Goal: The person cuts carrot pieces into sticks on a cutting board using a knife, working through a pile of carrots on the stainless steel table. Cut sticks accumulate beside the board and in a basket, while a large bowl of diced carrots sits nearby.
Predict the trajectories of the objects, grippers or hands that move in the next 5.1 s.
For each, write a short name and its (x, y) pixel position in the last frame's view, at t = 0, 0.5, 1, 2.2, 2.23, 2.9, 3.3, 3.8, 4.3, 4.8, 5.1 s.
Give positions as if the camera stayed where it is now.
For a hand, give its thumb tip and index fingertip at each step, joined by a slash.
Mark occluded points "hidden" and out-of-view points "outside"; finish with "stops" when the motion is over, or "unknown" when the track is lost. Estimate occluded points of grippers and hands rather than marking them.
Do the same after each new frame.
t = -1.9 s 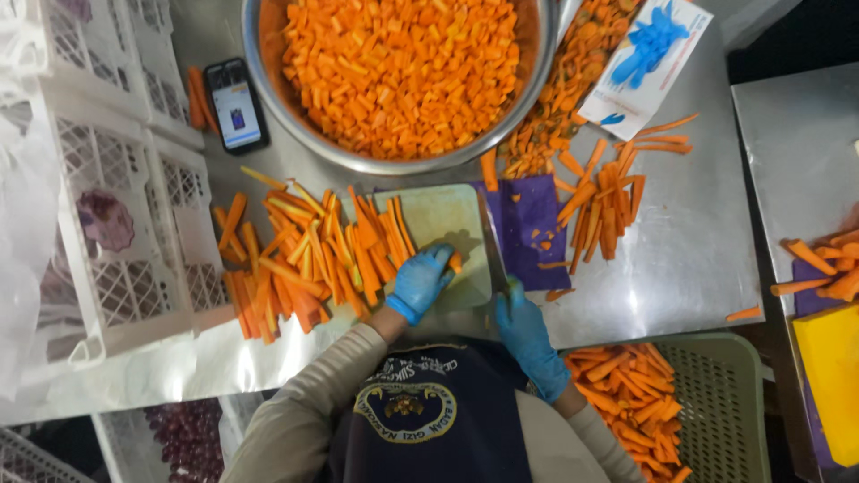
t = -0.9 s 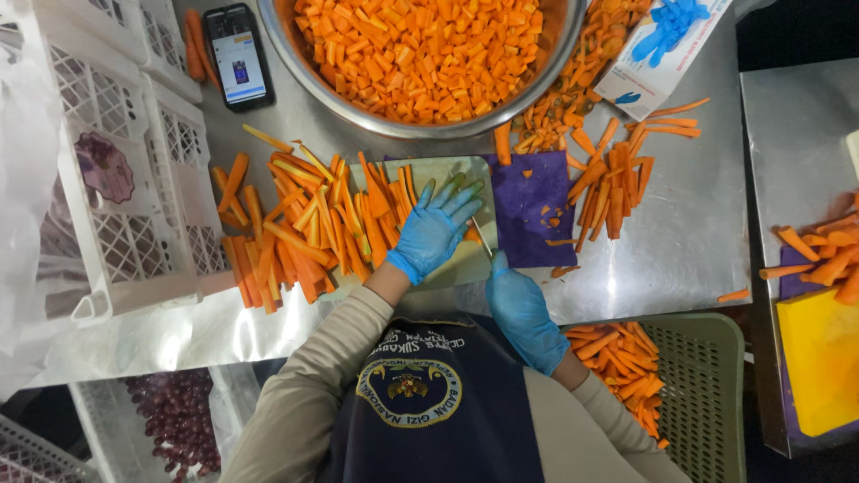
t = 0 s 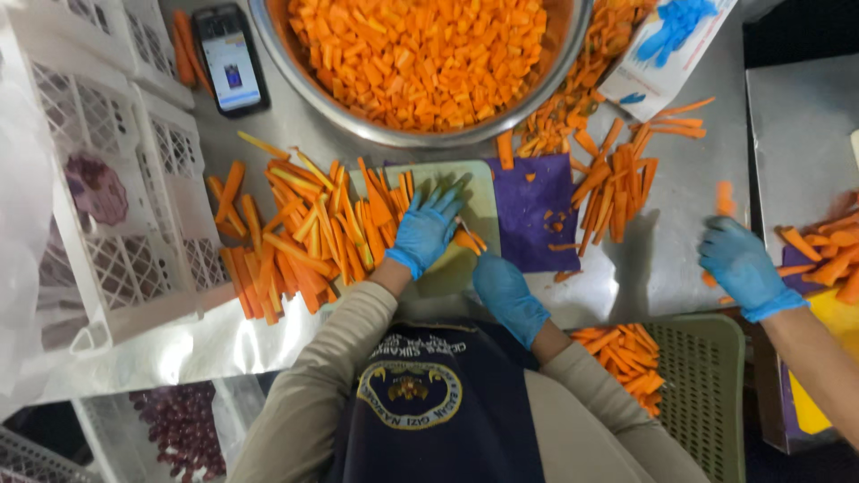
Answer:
kitchen knife: (471, 236) (454, 204) (494, 220) (478, 219) (475, 220) (470, 220) (460, 215) (460, 220) (457, 218) (560, 224) (557, 230)
peeled carrot piece: (467, 240) (473, 237) (469, 221) (460, 225) (459, 225) (463, 236) (458, 235) (458, 235) (459, 237) (435, 220) (421, 210)
left hand: (457, 221)/(461, 200) (468, 249)/(468, 218) (465, 254)/(458, 219) (466, 240)/(445, 201) (466, 238)/(445, 200) (444, 229)/(460, 194) (440, 233)/(437, 188) (431, 229)/(455, 200) (449, 230)/(456, 194) (440, 233)/(446, 205) (506, 214)/(508, 206)
right hand: (481, 264)/(482, 256) (470, 257)/(474, 242) (498, 256)/(505, 234) (489, 265)/(494, 229) (488, 266)/(492, 232) (486, 275)/(480, 232) (474, 266)/(474, 231) (474, 278)/(477, 236) (470, 256)/(475, 227) (547, 266)/(572, 237) (544, 270)/(571, 243)

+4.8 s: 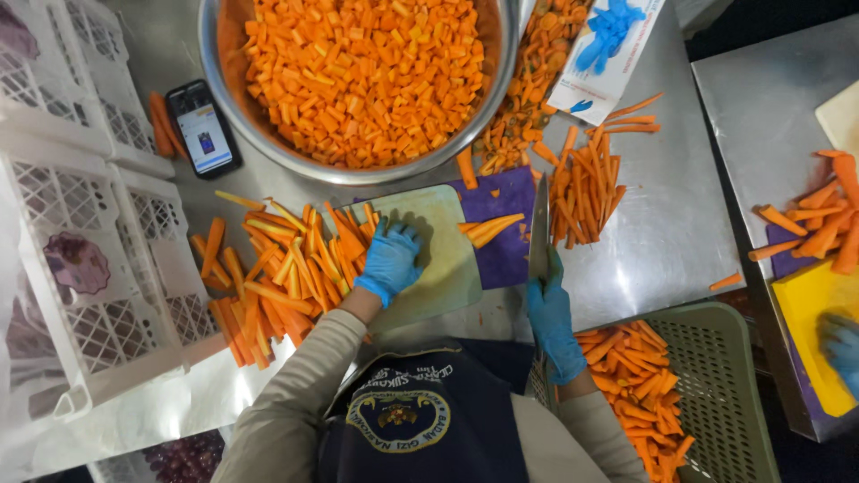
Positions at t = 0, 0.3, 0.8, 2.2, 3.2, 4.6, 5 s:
kitchen knife: (540, 235) (539, 240) (453, 242) (459, 243) (456, 245) (463, 256) (453, 248)
left hand: (425, 259)/(428, 231) (487, 232)/(488, 223) (434, 277)/(431, 255) (442, 253)/(452, 222) (429, 247)/(450, 223) (447, 277)/(441, 259) (450, 273)/(441, 250)
right hand: (534, 277)/(554, 245) (532, 282)/(555, 252) (480, 287)/(475, 256) (478, 292)/(474, 255) (476, 292)/(471, 254) (479, 301)/(487, 268) (471, 299)/(469, 262)

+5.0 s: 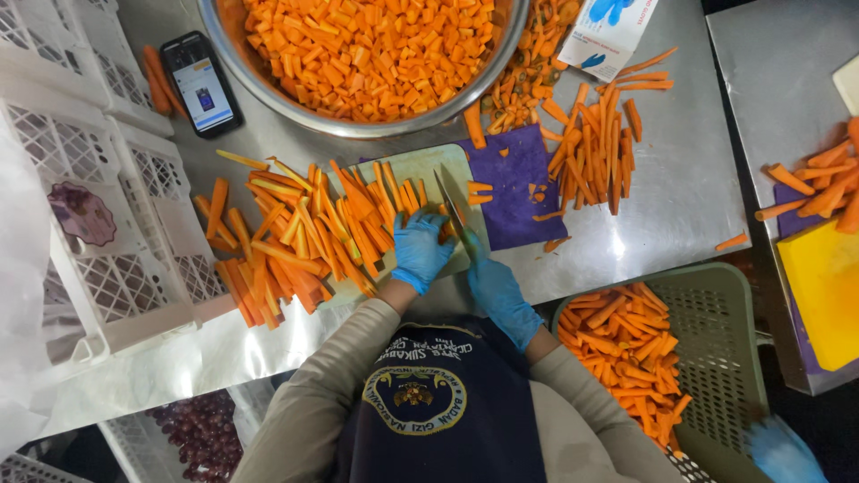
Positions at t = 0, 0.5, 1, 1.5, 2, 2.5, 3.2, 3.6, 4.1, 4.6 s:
kitchen knife: (456, 215) (455, 217) (464, 199) (467, 204) (466, 212) (455, 212) (506, 208) (529, 232) (532, 217) (520, 189)
thick carrot piece: (475, 125) (475, 125) (475, 125) (475, 125) (475, 125) (475, 125) (475, 125) (475, 125) (475, 125) (499, 142)
left hand: (454, 239)/(445, 217) (447, 231)/(450, 192) (447, 237)/(454, 185) (462, 234)/(454, 199) (457, 232)/(449, 193) (452, 234)/(443, 200) (488, 212)/(496, 174) (429, 205)/(432, 192) (400, 175)/(412, 147) (462, 167)/(460, 141)
right hand: (474, 266)/(473, 229) (464, 264)/(467, 234) (469, 243)/(475, 211) (482, 250)/(485, 220) (475, 262)/(483, 241) (473, 263)/(468, 229) (506, 261)/(525, 227) (522, 278)/(543, 245) (528, 256)/(546, 226) (524, 237)/(537, 209)

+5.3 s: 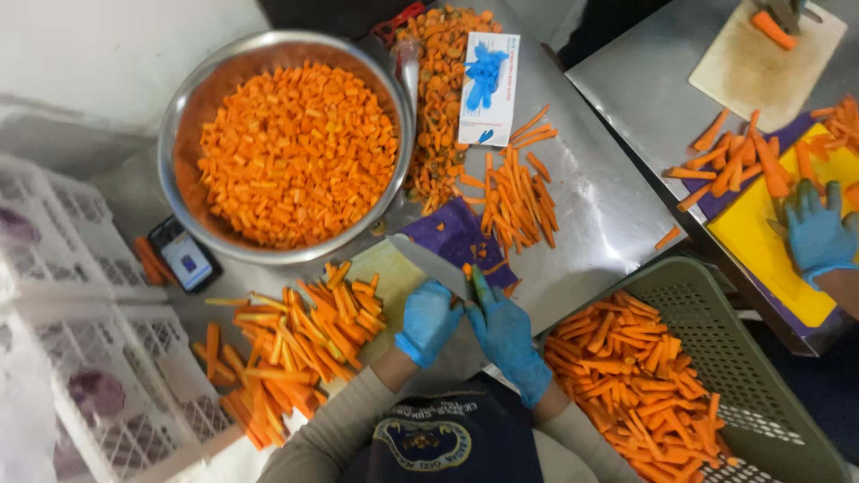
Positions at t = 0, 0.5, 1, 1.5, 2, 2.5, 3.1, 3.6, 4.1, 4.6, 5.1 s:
kitchen knife: (436, 267) (530, 209) (508, 229) (450, 269) (405, 304) (425, 281) (407, 296) (402, 317) (388, 313) (509, 196) (399, 318)
thick carrot piece: (463, 282) (433, 286) (418, 279) (412, 270) (430, 299) (427, 299) (423, 301) (424, 302) (412, 318) stops
left hand: (462, 301)/(456, 293) (442, 291)/(437, 266) (436, 283)/(429, 265) (434, 292)/(419, 266) (439, 318)/(445, 303) (428, 308)/(435, 284) (415, 296)/(437, 290) (411, 295)/(427, 282) (413, 302)/(429, 297) (432, 306)/(423, 283) (448, 327)/(440, 294)
right hand: (468, 308)/(477, 271) (520, 233)/(536, 214) (513, 265)/(515, 251) (474, 310)/(476, 286) (449, 324)/(439, 285) (457, 310)/(448, 281) (459, 319)/(447, 289) (455, 330)/(438, 299) (441, 332)/(429, 297) (522, 233)/(511, 241) (451, 332)/(435, 293)

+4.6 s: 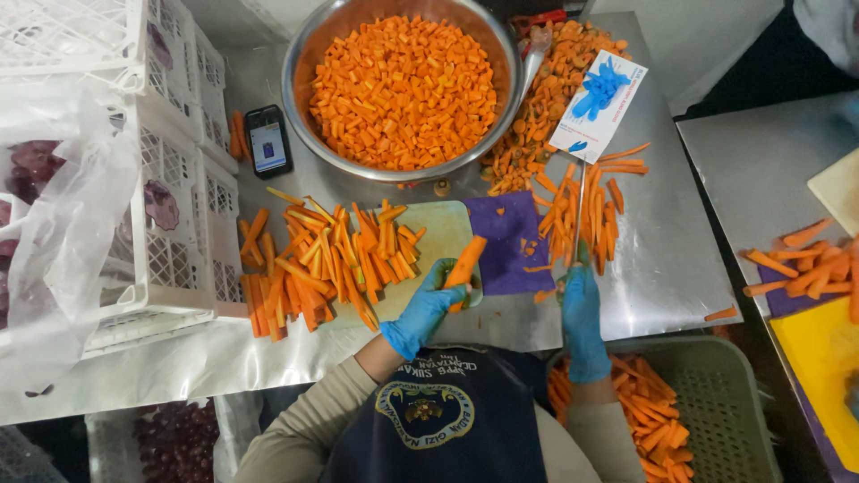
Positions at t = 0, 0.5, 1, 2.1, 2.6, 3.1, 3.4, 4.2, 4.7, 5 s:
kitchen knife: (580, 221) (438, 279) (519, 262) (495, 271) (472, 274) (469, 273) (474, 280) (467, 283) (462, 265) (449, 269)
thick carrot piece: (463, 270) (465, 271) (481, 295) (471, 279) (466, 285) (463, 276) (468, 279) (472, 289) (483, 294) (471, 298)
left hand: (469, 286)/(468, 263) (474, 314)/(479, 280) (482, 330)/(474, 275) (470, 290)/(474, 269) (464, 294)/(464, 273) (445, 278)/(436, 248) (467, 279)/(468, 246) (460, 276)/(456, 250) (470, 306)/(471, 281) (464, 309)/(465, 286)
right hand: (578, 260)/(563, 266) (479, 314)/(481, 270) (518, 271)/(513, 255) (509, 319)/(511, 306) (495, 327)/(497, 307) (497, 327)/(497, 304) (491, 321)/(490, 303) (490, 316)/(490, 302) (489, 322)/(498, 310) (473, 322)/(478, 306)

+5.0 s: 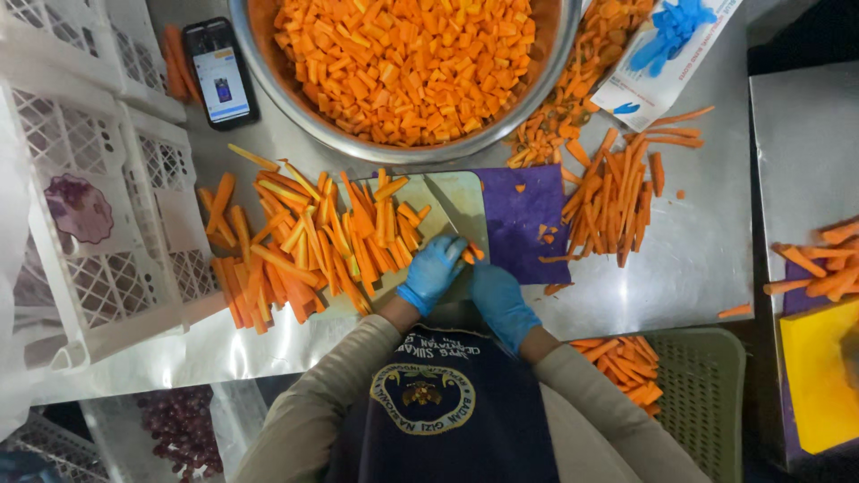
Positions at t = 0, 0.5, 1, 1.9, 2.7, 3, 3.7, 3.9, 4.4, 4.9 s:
kitchen knife: (448, 217) (465, 221) (461, 226) (461, 219) (460, 231) (457, 234) (499, 219) (513, 221) (528, 220) (468, 220)
thick carrot piece: (471, 252) (452, 235) (457, 237) (452, 234) (456, 238) (456, 237) (445, 229) (418, 229) (415, 208) (415, 208)
left hand: (463, 262)/(464, 239) (459, 254)/(427, 204) (435, 235)/(438, 194) (422, 221)/(442, 183) (429, 228)/(440, 199) (432, 232)/(439, 202) (455, 262)/(466, 232) (425, 255)/(435, 225) (487, 206)/(480, 184) (452, 248)/(441, 208)
right hand: (470, 276)/(477, 260) (478, 264)/(486, 251) (480, 294)/(485, 291) (471, 269)/(475, 274) (476, 282)/(479, 260) (468, 279)/(469, 262) (506, 268)/(517, 236) (515, 269)/(528, 236) (520, 267)/(538, 232) (487, 275)/(490, 241)

